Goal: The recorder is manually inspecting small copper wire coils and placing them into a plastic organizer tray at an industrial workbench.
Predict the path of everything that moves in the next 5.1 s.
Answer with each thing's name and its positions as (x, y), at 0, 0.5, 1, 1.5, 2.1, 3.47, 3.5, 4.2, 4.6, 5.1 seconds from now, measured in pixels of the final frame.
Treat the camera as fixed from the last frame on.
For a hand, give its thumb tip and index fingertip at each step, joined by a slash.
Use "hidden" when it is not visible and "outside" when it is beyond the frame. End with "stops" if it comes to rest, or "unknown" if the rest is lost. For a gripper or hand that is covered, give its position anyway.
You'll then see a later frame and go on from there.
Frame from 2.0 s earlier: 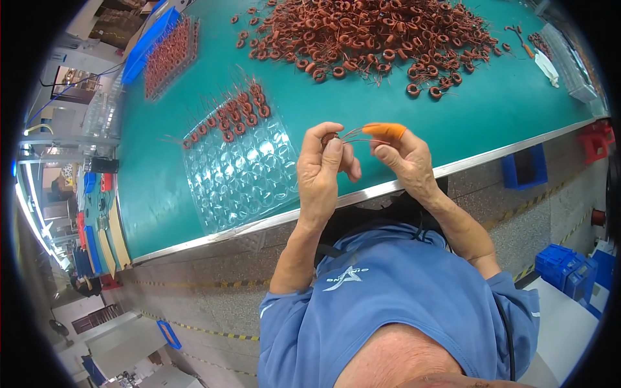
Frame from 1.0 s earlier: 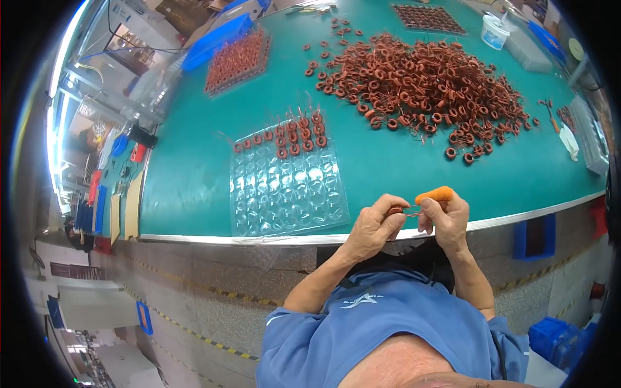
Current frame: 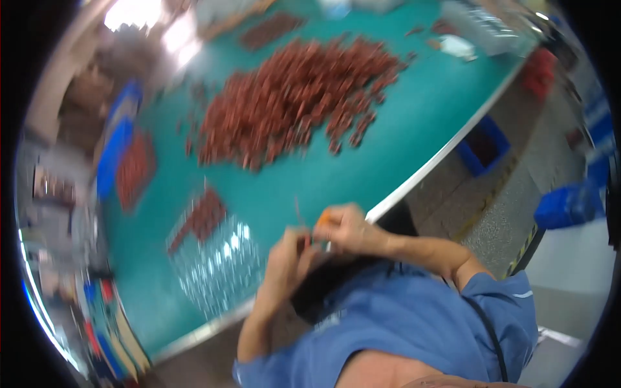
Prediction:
copper wire ring coil: (305, 242) (302, 250) (286, 252) (264, 264) (189, 242) (188, 247) stops
copper wire ring coil: (336, 147) (336, 147) (336, 147) (336, 147) (336, 147) (298, 192) (301, 194) (314, 197) (298, 204) (283, 210)
left hand: (315, 249)/(306, 236) (304, 250)/(305, 239) (287, 247)/(291, 245) (262, 257)/(263, 256) (190, 241)/(188, 239) (293, 209)/(283, 196) (296, 208)/(292, 197) (297, 207)/(309, 200) (280, 209)/(289, 199) (289, 214)/(282, 197)
right hand: (314, 231)/(318, 234) (308, 238)/(298, 221) (298, 239)/(296, 215) (298, 220)/(291, 210) (352, 141)/(346, 128) (302, 180)/(299, 177) (304, 184)/(300, 180) (312, 210)/(308, 203) (298, 208)/(300, 205) (309, 210)/(306, 198)

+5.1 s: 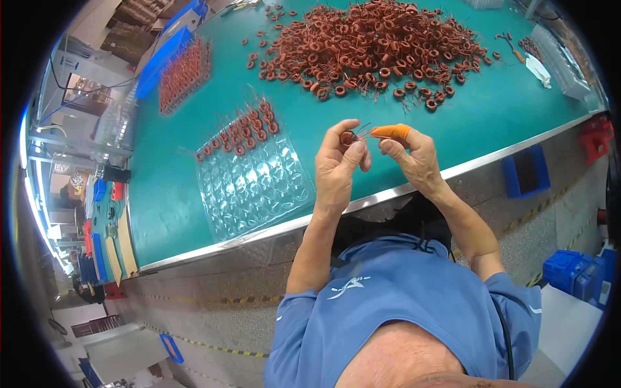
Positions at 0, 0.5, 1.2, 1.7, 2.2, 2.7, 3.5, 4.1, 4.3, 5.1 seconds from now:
copper wire ring coil: (347, 139) (357, 158) (360, 169) (357, 151) (375, 168) (362, 172) (218, 156) (222, 152) stops
copper wire ring coil: (399, 93) (399, 93) (399, 93) (399, 93) (399, 93) (399, 93) (399, 93) (384, 118) (367, 159) (361, 152)
left hand: (361, 141)/(358, 123) (360, 158)/(369, 155) (366, 166)/(367, 160) (369, 153)/(359, 142) (378, 185)/(375, 164) (363, 177)/(366, 162) (214, 155)/(213, 154) (280, 157)/(287, 152) (367, 159)/(377, 156) (359, 145)/(369, 144)
right hand: (382, 144)/(379, 134) (381, 142)/(378, 131) (385, 152)/(384, 142) (397, 142)/(394, 146) (386, 157)/(386, 167) (379, 156)/(376, 158) (409, 104)/(410, 91) (398, 126)/(396, 101) (383, 171)/(376, 131) (389, 147)/(389, 131)

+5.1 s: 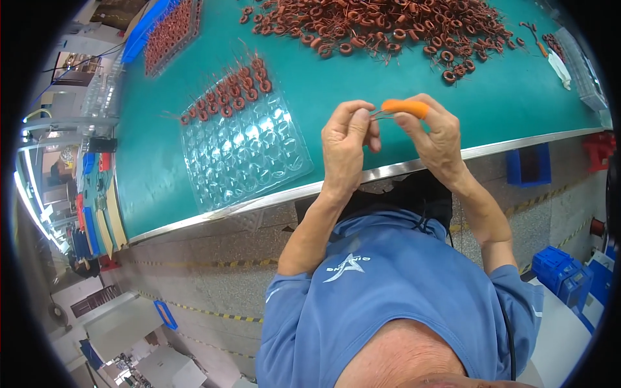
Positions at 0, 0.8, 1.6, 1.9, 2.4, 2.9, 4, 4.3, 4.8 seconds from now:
copper wire ring coil: (363, 118) (363, 128) (381, 161) (378, 156) (374, 148) (380, 166) (372, 156) (364, 160) (283, 164)
left hand: (361, 110)/(373, 110) (372, 129)/(372, 116) (391, 166)/(397, 153) (385, 159)/(392, 151) (383, 158)/(378, 133) (381, 182)/(382, 160) (384, 169)/(375, 149) (367, 165)/(369, 147) (289, 155)/(293, 149)
right hand: (397, 117)/(398, 98) (416, 121)/(404, 123) (403, 146)/(403, 138) (403, 131)/(396, 120) (388, 138)/(384, 141) (392, 148)/(391, 160) (390, 149)/(398, 149) (385, 146)/(388, 153) (399, 106)/(398, 85)

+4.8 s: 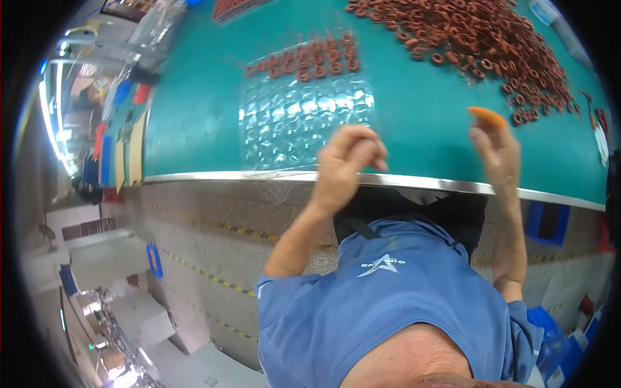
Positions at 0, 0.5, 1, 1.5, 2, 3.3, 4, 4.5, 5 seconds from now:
copper wire ring coil: (367, 147) (259, 80) (253, 82) (263, 75) stops
copper wire ring coil: hidden hidden (505, 91) (456, 112) (449, 122) (422, 125) (442, 131) (435, 147) (444, 149)
copper wire ring coil: hidden hidden (504, 103) (458, 130) (478, 87) stops
left hand: (364, 140)/(369, 136) (257, 74)/(256, 72) (251, 72)/(247, 69) (459, 117)/(455, 103) (452, 107)/(454, 116) (431, 125)/(433, 118) (453, 141)/(451, 124) (446, 147)/(445, 143) (456, 156)/(454, 144)
right hand: (472, 129)/(474, 109) (509, 112)/(512, 100) (525, 97)/(516, 92) (490, 109)/(475, 103) (480, 135)/(489, 108) (459, 127)/(457, 114) (476, 142)/(465, 139) (467, 131)/(458, 138) (477, 139)/(463, 140)

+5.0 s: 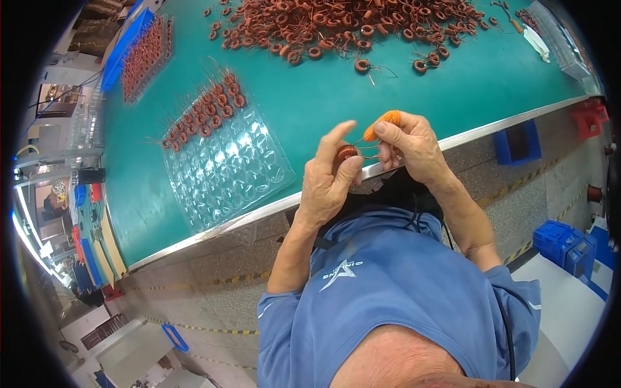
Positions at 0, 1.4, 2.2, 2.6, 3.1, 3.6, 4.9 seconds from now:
copper wire ring coil: (346, 153) (356, 159) (348, 161) (326, 162) (168, 172) (170, 153) (164, 162)
copper wire ring coil: (362, 66) (362, 66) (362, 66) (362, 66) (362, 66) (379, 88) (324, 134)
left hand: (359, 156)/(357, 142) (364, 178)/(360, 144) (358, 171)/(352, 143) (333, 158)/(333, 151) (166, 173)/(165, 168) (165, 152)/(165, 150) (335, 136)/(339, 124)
right hand: (378, 125)/(367, 132) (372, 152)/(370, 149) (375, 143)/(361, 134) (366, 122)/(352, 111) (371, 80)/(372, 66) (393, 74)/(383, 68) (365, 133)/(364, 119)

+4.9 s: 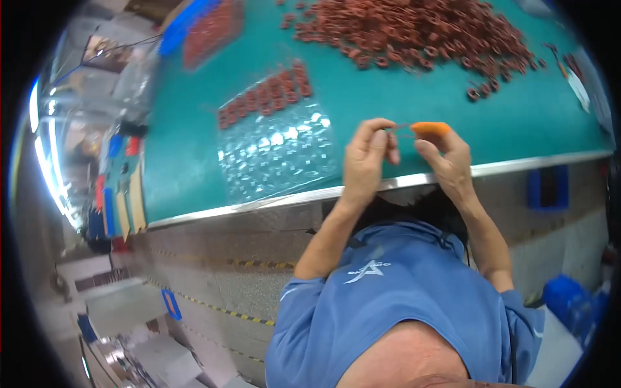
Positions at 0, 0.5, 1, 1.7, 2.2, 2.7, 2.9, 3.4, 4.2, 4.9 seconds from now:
copper wire ring coil: (382, 134) (389, 147) (383, 161) (398, 153) (388, 153) (396, 164) (380, 170) (279, 198) (225, 195) (216, 185)
left hand: (392, 137)/(397, 128) (396, 152)/(397, 142) (392, 164)/(398, 152) (403, 161)/(401, 140) (400, 165)/(393, 147) (405, 165)/(408, 157) (386, 163)/(388, 159) (277, 192)/(279, 186) (226, 190)/(226, 186) (214, 181)/(214, 177)
right hand: (418, 141)/(419, 129) (425, 128)/(419, 124) (412, 142)/(408, 140) (415, 141)/(408, 151) (408, 151)/(412, 153) (411, 149)/(406, 136) (398, 150)/(391, 126) (227, 29)/(235, 32) (244, 29)/(252, 26) (309, 55)/(294, 51)

